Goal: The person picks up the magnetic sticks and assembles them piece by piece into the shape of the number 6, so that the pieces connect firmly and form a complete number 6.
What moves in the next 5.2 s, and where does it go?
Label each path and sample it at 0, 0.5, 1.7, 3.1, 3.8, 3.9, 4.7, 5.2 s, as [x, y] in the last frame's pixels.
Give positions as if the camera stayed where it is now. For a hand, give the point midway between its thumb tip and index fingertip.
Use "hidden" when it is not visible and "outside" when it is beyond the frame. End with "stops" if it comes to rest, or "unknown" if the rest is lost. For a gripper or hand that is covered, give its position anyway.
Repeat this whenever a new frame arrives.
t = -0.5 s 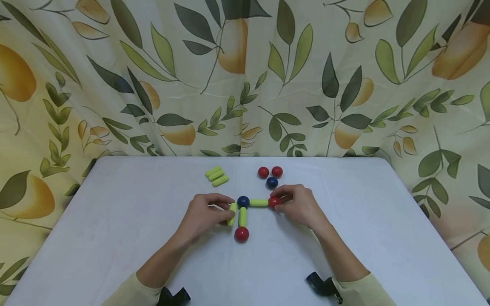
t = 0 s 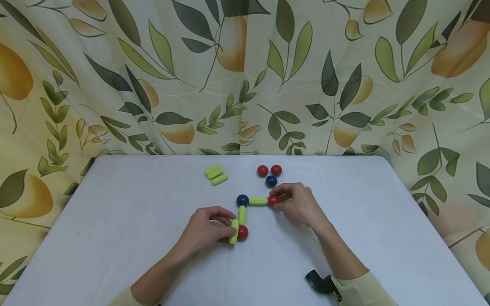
lime green magnetic stick: [234, 232] [240, 248] stops
left hand: [245, 224] [250, 241] [250, 248] [249, 246] [243, 233] [242, 227] [251, 195] [254, 200]

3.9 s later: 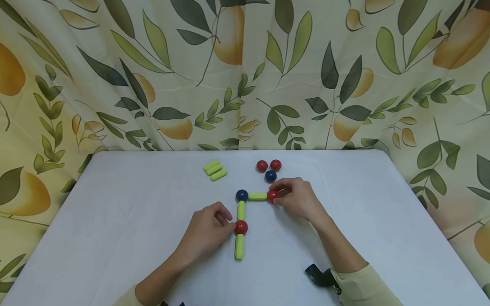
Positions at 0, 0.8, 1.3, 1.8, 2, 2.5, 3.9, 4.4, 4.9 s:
dark blue magnetic ball: [270, 176] [270, 176] [270, 176] [270, 176] [270, 176] [270, 176] [273, 180] [279, 184] [276, 205]
left hand: [241, 223] [250, 191] [253, 196] stops
right hand: [279, 194] [279, 194] [279, 194] [279, 194] [279, 195] [283, 182] [280, 178] [286, 182] [281, 203]

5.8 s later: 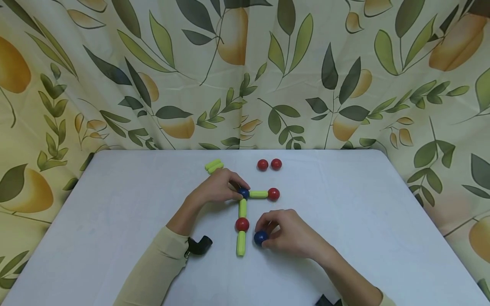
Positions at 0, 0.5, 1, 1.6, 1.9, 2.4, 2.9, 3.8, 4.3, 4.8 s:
dark blue magnetic ball: [261, 238] [257, 254] [249, 265] [243, 265] [241, 264] stops
right hand: [267, 238] [263, 255] [255, 264] [250, 262] [249, 259] [249, 259] [250, 259] [269, 219] [279, 193] [277, 190]

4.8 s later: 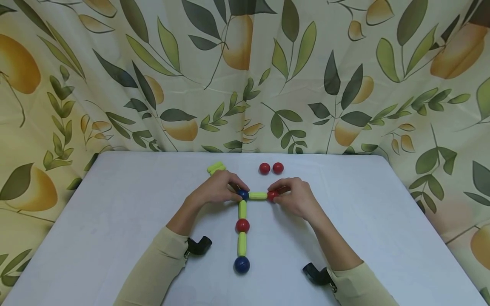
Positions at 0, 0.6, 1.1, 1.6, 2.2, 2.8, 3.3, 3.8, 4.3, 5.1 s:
lime green magnetic stick: hidden hidden hidden hidden [223, 175] [224, 177] [224, 179] [224, 181] [227, 183] [238, 191]
left hand: [254, 195] [254, 195] [253, 195] [252, 193] [235, 174] [235, 177] [235, 180] [235, 180] [240, 183] [251, 192]

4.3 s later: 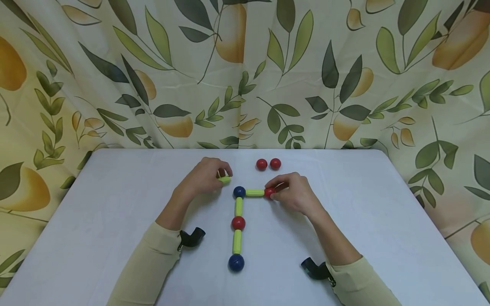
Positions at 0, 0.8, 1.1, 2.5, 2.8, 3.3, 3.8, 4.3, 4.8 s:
lime green magnetic stick: [223, 180] [234, 188] [243, 195] [259, 222] stops
left hand: [236, 180] [247, 189] [256, 195] [274, 222] [273, 224] [272, 224] [272, 224] [272, 224] [270, 212]

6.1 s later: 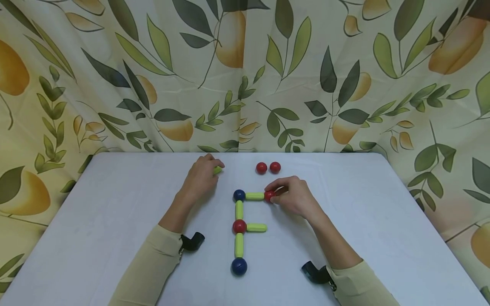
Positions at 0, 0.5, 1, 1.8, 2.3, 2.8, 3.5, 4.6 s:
lime green magnetic stick: [215, 171] [216, 173] [216, 175] [219, 187] [232, 200] [247, 220] [262, 247] [259, 266]
left hand: [228, 172] [227, 173] [225, 176] [231, 186] [246, 201] [261, 221] [274, 247] [275, 265]

